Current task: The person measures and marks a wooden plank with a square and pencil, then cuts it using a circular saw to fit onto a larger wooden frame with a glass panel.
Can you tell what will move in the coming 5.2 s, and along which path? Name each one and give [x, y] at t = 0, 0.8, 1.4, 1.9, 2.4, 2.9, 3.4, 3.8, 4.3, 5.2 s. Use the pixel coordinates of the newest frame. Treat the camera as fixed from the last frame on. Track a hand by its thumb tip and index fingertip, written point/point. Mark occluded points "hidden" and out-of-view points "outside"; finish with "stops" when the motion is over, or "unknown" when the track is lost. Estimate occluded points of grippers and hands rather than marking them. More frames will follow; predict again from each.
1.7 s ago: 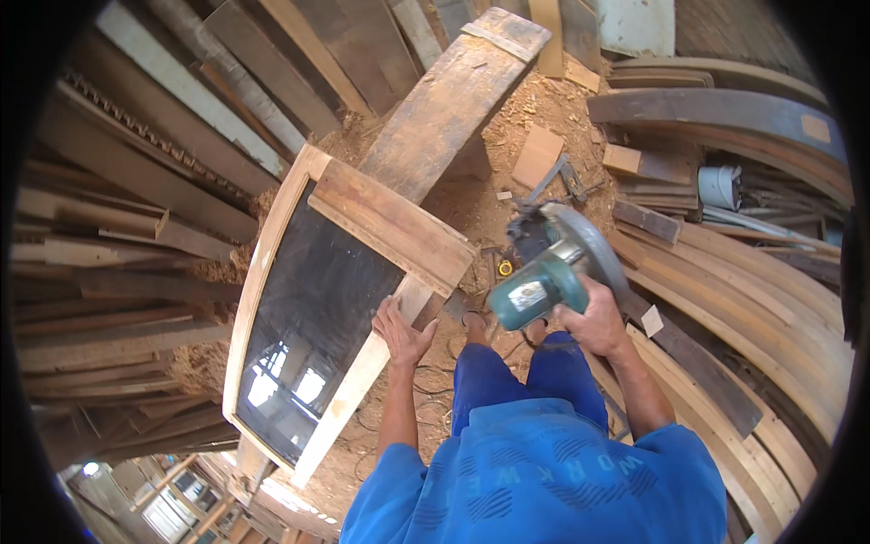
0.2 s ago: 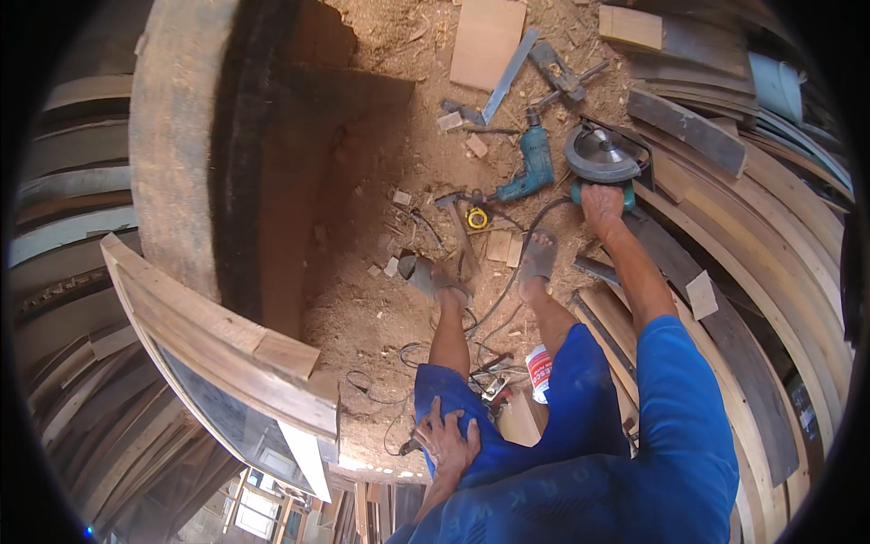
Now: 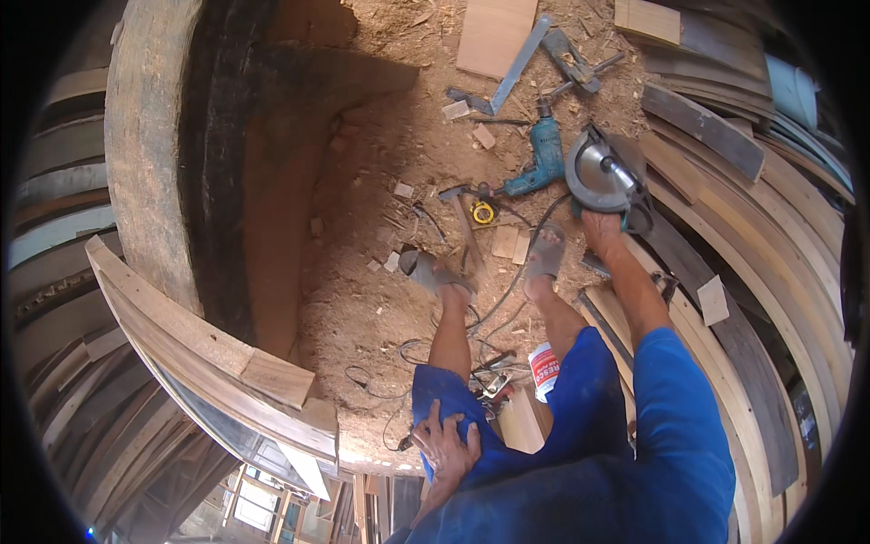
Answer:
teal circular saw: [605, 177] [591, 191] stops
wooden frame with glass panel: [224, 422] [224, 422] [224, 422] [224, 422] [227, 423] [229, 416] [235, 431] [253, 425] [267, 440] [239, 496]
wooden plank guide with cross strip: [204, 347] [204, 347] [220, 300] [196, 348] hidden hidden hidden hidden hidden hidden
left hand: [472, 426]/[459, 418] [460, 405]/[458, 397] [384, 451]/[386, 434] [340, 430]/[315, 402] [343, 427]/[317, 402] [346, 424]/[321, 405] [337, 436]/[306, 424] [339, 447]/[365, 437] [372, 435]/[388, 413] [333, 484]/[318, 453]
right hand: [590, 212]/[586, 200] [479, 289]/[487, 268] [378, 309]/[396, 249] [371, 389]/[387, 355] outside [294, 270]/[334, 251] [342, 240]/[378, 208] [226, 279]/[223, 262] [190, 419]/[176, 404] [186, 517]/[159, 494]

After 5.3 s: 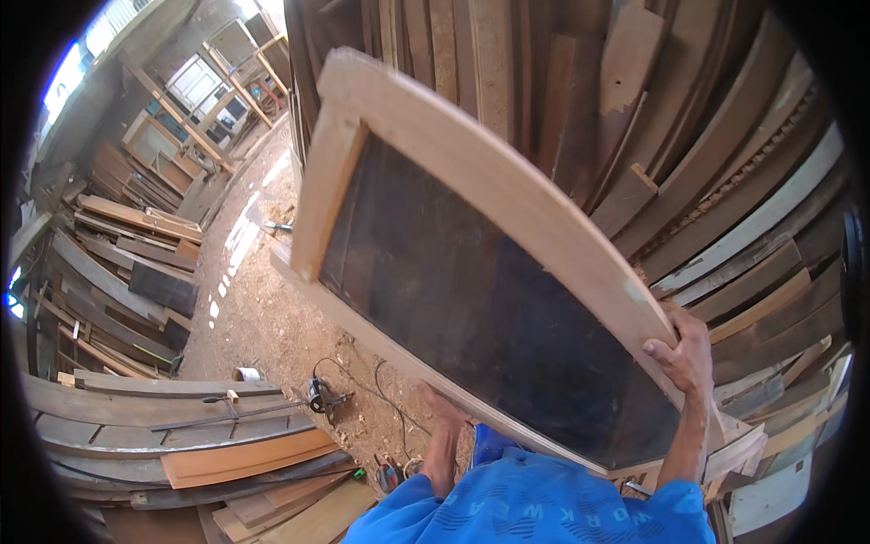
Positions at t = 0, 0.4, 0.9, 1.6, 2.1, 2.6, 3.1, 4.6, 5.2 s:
wooden frame with glass panel: [483, 292] [555, 183] [664, 255] [566, 388] [560, 387] [568, 390] [568, 393] [568, 386] [621, 408]
left hand: [411, 382]/[438, 359] [364, 307]/[378, 276] [581, 130]/[544, 155] [610, 302]/[581, 295] [608, 312]/[582, 301] [616, 316]/[598, 306] [602, 321]/[608, 298] [623, 360]/[626, 330] [633, 464]/[667, 455]
right hand: [639, 348]/[668, 332] [736, 416]/[727, 378] [623, 436]/[608, 418] [511, 457]/[500, 448] [497, 445]/[484, 438] [498, 437]/[485, 430] [532, 454]/[522, 449] [670, 486]/[664, 481] [577, 503]/[570, 504]

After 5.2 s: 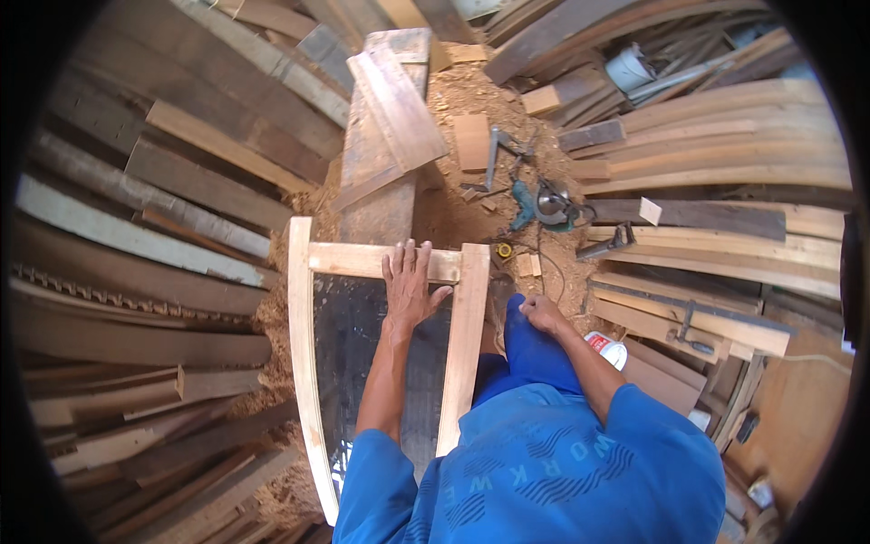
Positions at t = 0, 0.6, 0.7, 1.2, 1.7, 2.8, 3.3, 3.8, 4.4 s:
wooden frame with glass panel: [381, 367] [387, 353] [387, 350] [387, 359] stops
metal try square: [491, 166] [491, 166] [491, 166] [491, 166] [491, 166] [517, 205] [462, 299] [442, 271] [439, 265]
dark pencil: hidden hidden hidden [502, 193] [509, 187] hidden [514, 305] [508, 285] [514, 275]
left hand: [448, 290]/[424, 244] [436, 271]/[415, 233] [398, 252]/[370, 228] [359, 258]/[333, 246] [355, 262]/[323, 252] [542, 304]/[516, 261] [514, 333]/[500, 327] [499, 315]/[470, 284] [503, 303]/[478, 275]
right hand: [521, 307]/[524, 309] [529, 290]/[532, 289] [528, 265]/[529, 264] [508, 208]/[507, 198] [502, 186]/[506, 187] [552, 251]/[550, 254] [508, 319]/[506, 318] [491, 292]/[487, 292] [498, 285]/[496, 284]

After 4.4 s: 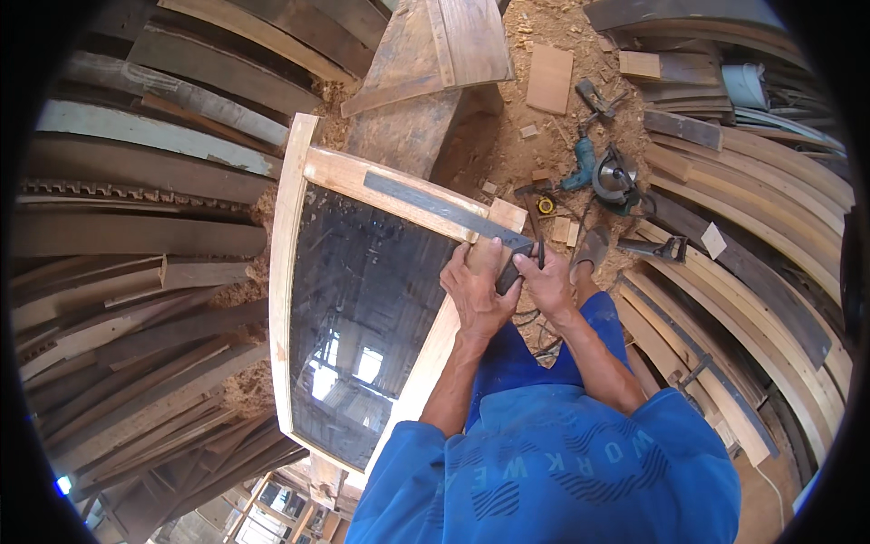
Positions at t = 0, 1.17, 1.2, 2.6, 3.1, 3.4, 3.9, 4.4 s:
metal try square: [451, 214] [452, 206] [452, 206] [445, 201] [451, 204] [450, 204] [448, 204] [488, 178]
dark pencil: [541, 253] [544, 245] [544, 245] [527, 221] [533, 207] [549, 212] [552, 230] [574, 238]
right hand: [518, 258]/[516, 255] [519, 250]/[516, 245] [519, 250]/[516, 246] [518, 221]/[510, 207] [544, 224]/[538, 210] [549, 216]/[531, 202] [534, 228]/[531, 225] [541, 232]/[536, 234]

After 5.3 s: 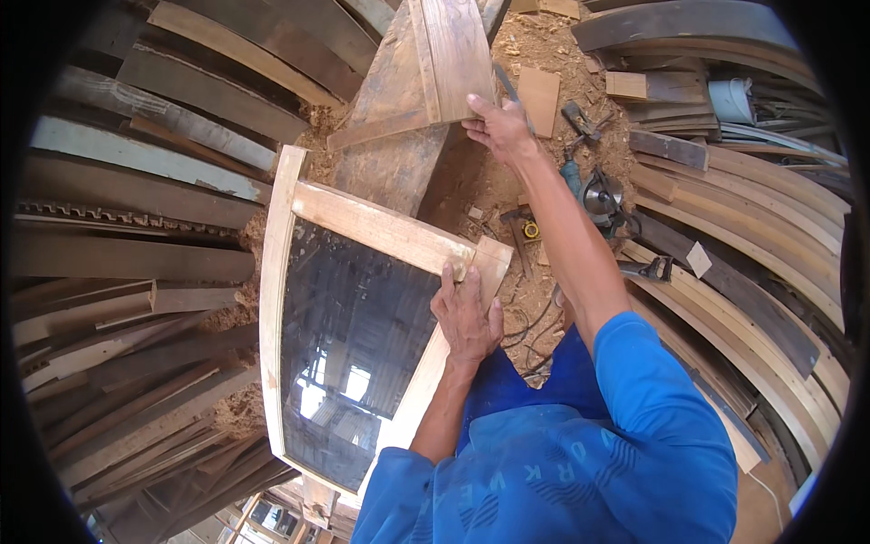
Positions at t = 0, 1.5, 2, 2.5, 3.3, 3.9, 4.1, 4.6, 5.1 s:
teal circular saw: [605, 204] [605, 204] [605, 204] [605, 204] [601, 207] [608, 235] [615, 247] [610, 261] [584, 280]
wooden plank guide with cross strip: [453, 57] [411, 265] [411, 265] [411, 262] [403, 257] stops
left hand: [495, 301]/[471, 267] [479, 353]/[476, 323] [478, 352]/[478, 323] [475, 353]/[476, 323] [457, 381]/[463, 355] [463, 362]/[459, 337] [466, 356]/[463, 330] [474, 348]/[474, 318] [474, 343]/[474, 313]
right hand: [468, 96]/[468, 102] [494, 301]/[486, 291] [494, 301]/[485, 293] [491, 301]/[483, 292] [583, 249]/[583, 241] [603, 233]/[606, 224] [623, 262]/[618, 250] [626, 317]/[622, 291] [601, 344]/[597, 324]

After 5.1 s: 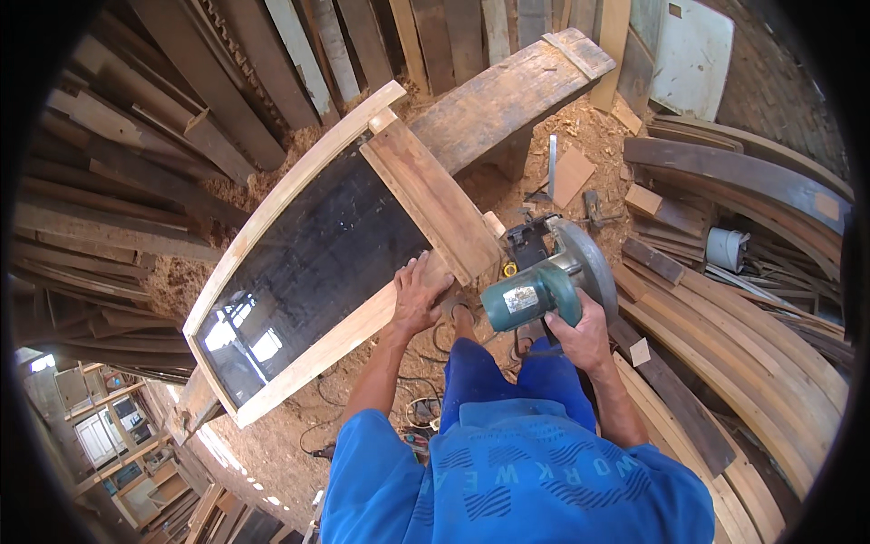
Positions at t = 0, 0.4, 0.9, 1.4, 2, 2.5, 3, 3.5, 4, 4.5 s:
teal circular saw: [551, 282] [547, 283] [545, 281] [531, 284] [509, 289] [496, 285] [490, 279] [483, 272] [479, 267] [474, 261]
left hand: [434, 306]/[450, 278] [434, 308]/[450, 279] [436, 308]/[452, 280] [437, 310]/[420, 276] [438, 307]/[426, 274] stops
right hand: [551, 314]/[552, 299] [550, 313]/[551, 298] [547, 317]/[549, 298] [535, 315]/[539, 296] [516, 321]/[522, 306] [502, 321]/[508, 307] [495, 313]/[497, 299] [490, 307]/[492, 294] [486, 301]/[485, 285] [484, 295]/[483, 281]

